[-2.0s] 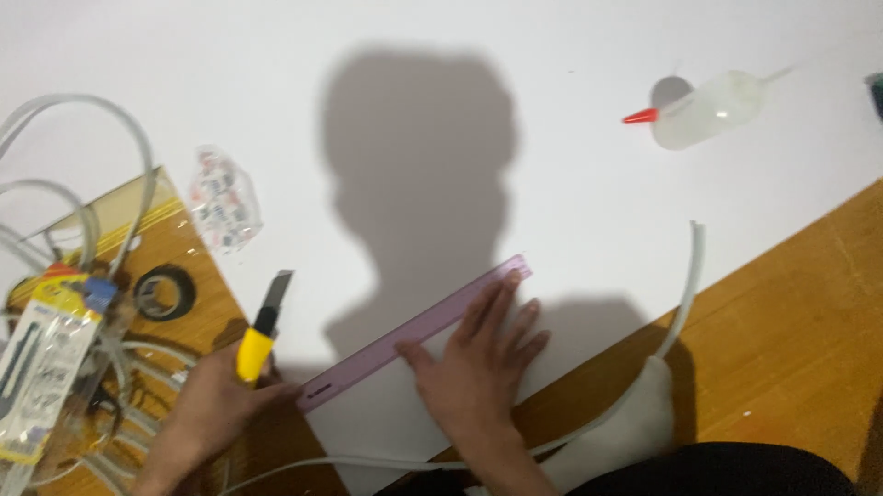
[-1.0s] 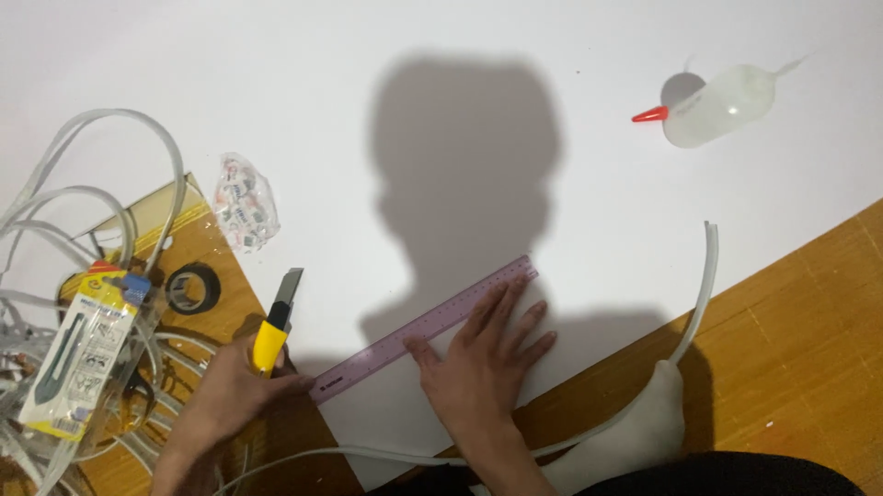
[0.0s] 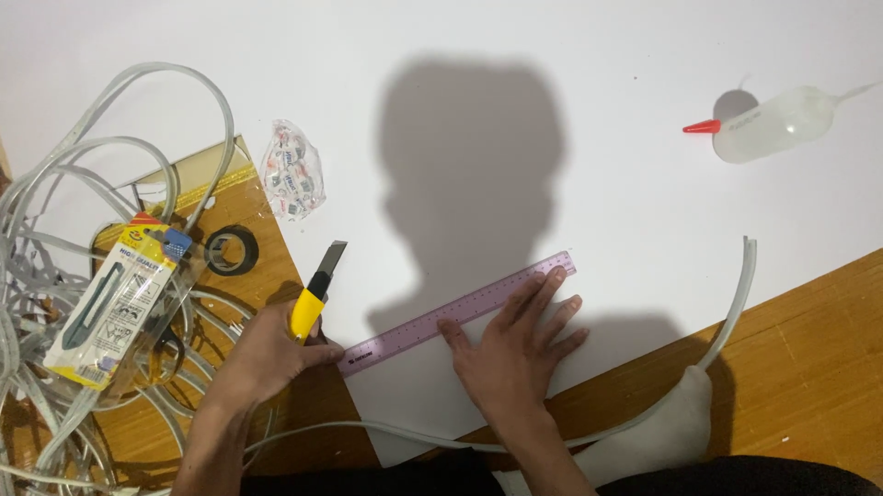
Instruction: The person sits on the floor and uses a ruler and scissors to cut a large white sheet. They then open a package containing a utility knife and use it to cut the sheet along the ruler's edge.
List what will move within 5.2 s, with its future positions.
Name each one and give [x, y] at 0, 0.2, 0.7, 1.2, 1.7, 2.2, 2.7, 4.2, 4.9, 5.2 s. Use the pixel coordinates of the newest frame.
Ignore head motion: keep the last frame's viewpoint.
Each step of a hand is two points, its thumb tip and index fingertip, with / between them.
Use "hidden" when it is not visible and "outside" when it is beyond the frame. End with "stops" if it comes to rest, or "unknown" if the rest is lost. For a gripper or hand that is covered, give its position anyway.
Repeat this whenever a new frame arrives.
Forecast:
yellow utility knife: [309, 304] [307, 304] [309, 306] [311, 303] [310, 302] [309, 300] [312, 300] [422, 325] [427, 331] [423, 324]
pink transparent ruler: [457, 314] [455, 314] [457, 315] [456, 311] [458, 309] [458, 306] [458, 307] [468, 305] stops
left hand: [337, 358]/[315, 346] [335, 357]/[316, 344] [338, 357]/[314, 347] [339, 351]/[317, 340] [338, 348]/[319, 338] [338, 349]/[317, 336] [341, 347]/[320, 336] [414, 349]/[436, 309] [416, 373]/[439, 305] [429, 366]/[429, 296]

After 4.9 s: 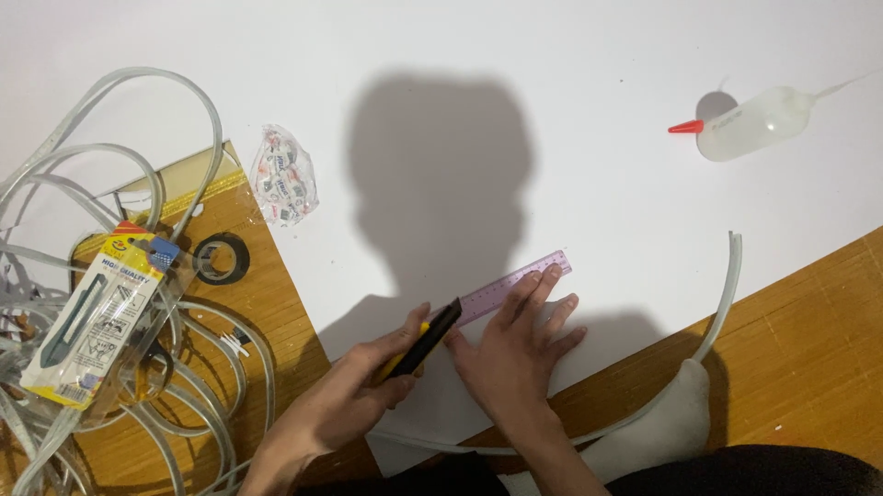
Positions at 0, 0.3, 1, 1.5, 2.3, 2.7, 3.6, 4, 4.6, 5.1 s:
yellow utility knife: [421, 344] [415, 338] [526, 260] [533, 263] [537, 254] [536, 258] [525, 264] [519, 266] [509, 270] [502, 272]
pink transparent ruler: [464, 310] [459, 312] [355, 359] [389, 337] [396, 331] [397, 329] [381, 337] [372, 342] [527, 264] [521, 268]
left hand: [411, 388]/[431, 318] [424, 380]/[421, 309] [528, 280]/[500, 291] [533, 294]/[512, 288] [554, 276]/[516, 286] [529, 286]/[512, 285] [509, 289]/[497, 284] [495, 293]/[492, 291] [488, 292]/[481, 294] [476, 298]/[471, 295]
right hand: [439, 323]/[532, 273] [436, 321]/[532, 274] [451, 323]/[521, 269] [448, 329]/[520, 269] [445, 321]/[521, 268] [450, 320]/[519, 268] [459, 320]/[519, 266] stops

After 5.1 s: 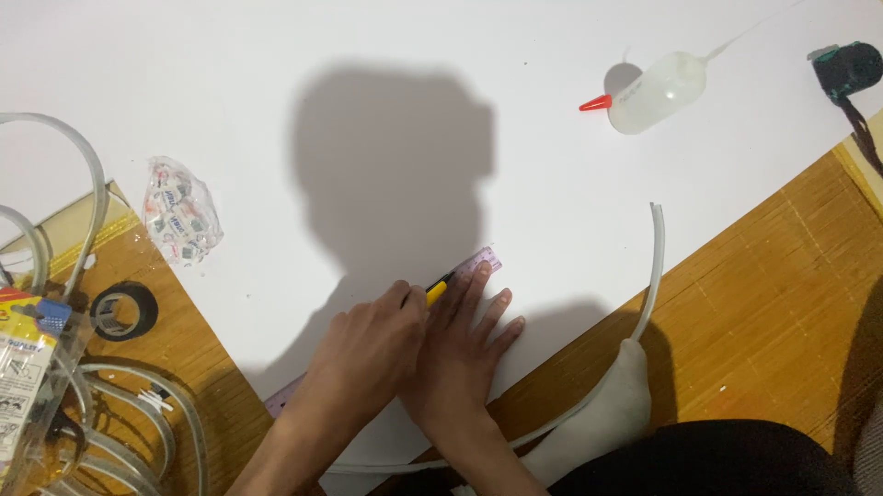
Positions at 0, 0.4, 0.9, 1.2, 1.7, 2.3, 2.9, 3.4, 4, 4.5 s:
yellow utility knife: [432, 293] [421, 301] [414, 304] [409, 308] [401, 313] [390, 321] [379, 328] [368, 335] [357, 344] [346, 354]
pink transparent ruler: [458, 280] [448, 285] [438, 291] [432, 296] [425, 306] [417, 312] [406, 320] [400, 322] [394, 326] [389, 331]
left hand: [407, 328]/[402, 325] [396, 339]/[393, 332] [384, 342]/[386, 334] [381, 346]/[382, 339] [369, 345]/[374, 344] [362, 353]/[361, 357] [355, 357]/[353, 358] [355, 364]/[346, 361] [338, 375]/[334, 369] [314, 392]/[320, 381]
right hand: [401, 344]/[458, 282] [396, 342]/[462, 279] [396, 347]/[460, 280] [392, 349]/[461, 281] [387, 344]/[465, 283] [382, 344]/[466, 282] [375, 343]/[467, 283] [372, 340]/[467, 282] stops

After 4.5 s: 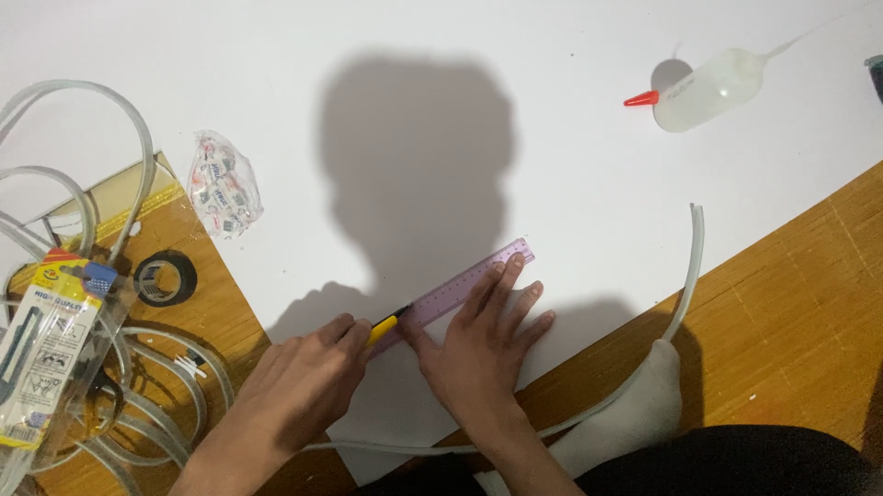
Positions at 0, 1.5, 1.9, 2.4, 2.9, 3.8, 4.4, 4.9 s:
yellow utility knife: [378, 331] [348, 354] [342, 358] [332, 365] [328, 368] [313, 373] [300, 379] [288, 387]
left hand: [346, 364]/[352, 355] [320, 421]/[332, 358] [318, 424]/[328, 361] [310, 401]/[310, 393] [305, 401]/[305, 386] [292, 402]/[288, 399] [284, 401]/[273, 404] [270, 414]/[259, 416]

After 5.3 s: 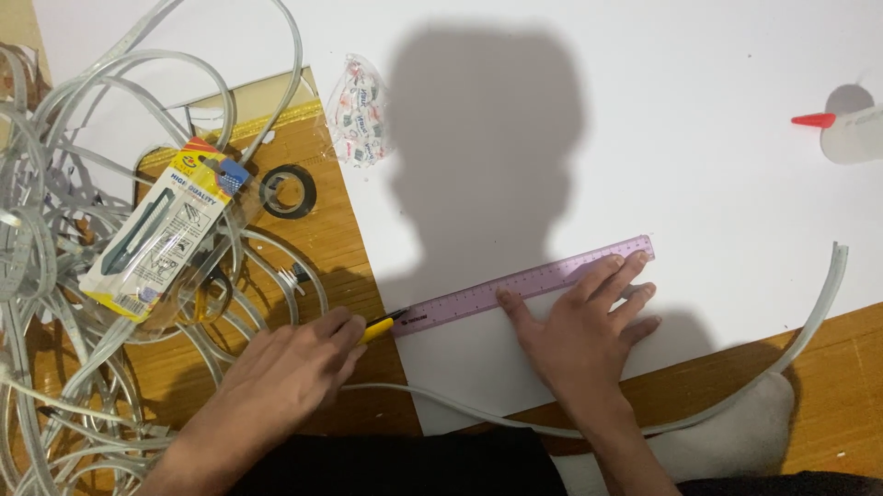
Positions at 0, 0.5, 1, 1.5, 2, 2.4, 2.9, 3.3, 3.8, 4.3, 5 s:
yellow utility knife: [374, 329] [367, 324] [370, 314] [378, 316] [375, 322] [378, 324] [369, 327] [362, 330] [361, 330] [316, 308] [338, 240]
pink transparent ruler: [523, 285] [525, 286] [521, 287] [522, 291] [524, 291] [524, 290] [527, 288] [527, 289] [527, 287] [532, 293] [542, 296]
left hand: [357, 349]/[343, 349] [347, 340]/[340, 334] [344, 332]/[336, 333] [349, 319]/[346, 349] [349, 324]/[346, 348] [352, 331]/[348, 349] [337, 341]/[333, 355] [337, 349]/[330, 361] [336, 350]/[330, 359] [311, 326]/[318, 303] [324, 208]/[355, 234]
right hand: [504, 290]/[613, 263] [505, 292]/[613, 267] [501, 291]/[594, 254] [456, 296]/[544, 226] [457, 296]/[547, 224] [458, 294]/[549, 223] [460, 291]/[553, 221] [460, 292]/[554, 220] [460, 292]/[554, 219] [471, 304]/[560, 215] [485, 317]/[568, 229]

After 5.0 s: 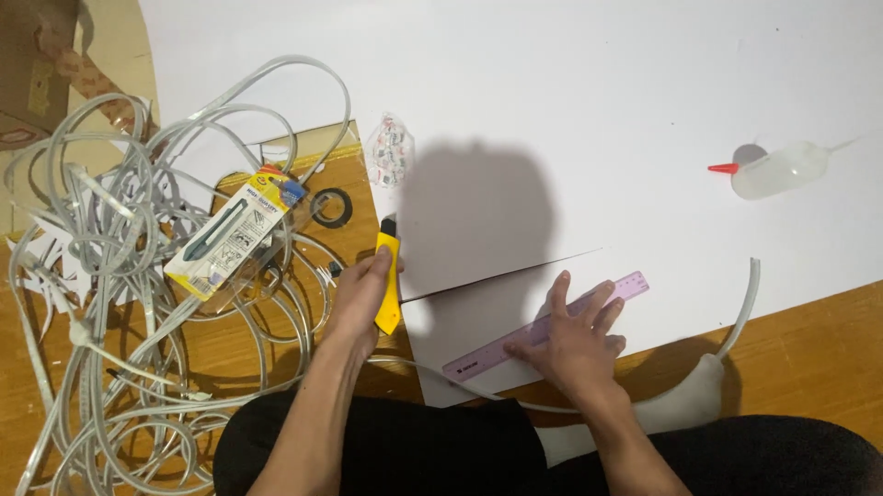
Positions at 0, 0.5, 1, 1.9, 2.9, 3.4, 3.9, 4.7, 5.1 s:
yellow utility knife: [388, 276] [386, 278] [388, 283] [408, 306] [488, 286] [528, 293] [522, 287] stops
pink transparent ruler: [546, 328] [565, 338] [577, 339] [568, 341] [603, 293] [598, 290] stops
left hand: [382, 250]/[400, 273] [384, 252]/[399, 276] [387, 261]/[402, 281] [416, 283]/[417, 303] [498, 292]/[505, 304] [538, 280]/[540, 306] [528, 271]/[537, 292] stops
right hand: [500, 344]/[565, 275] [530, 361]/[584, 277] [576, 370]/[594, 282] [557, 358]/[586, 282] [609, 316]/[584, 236] [609, 334]/[578, 233] stops

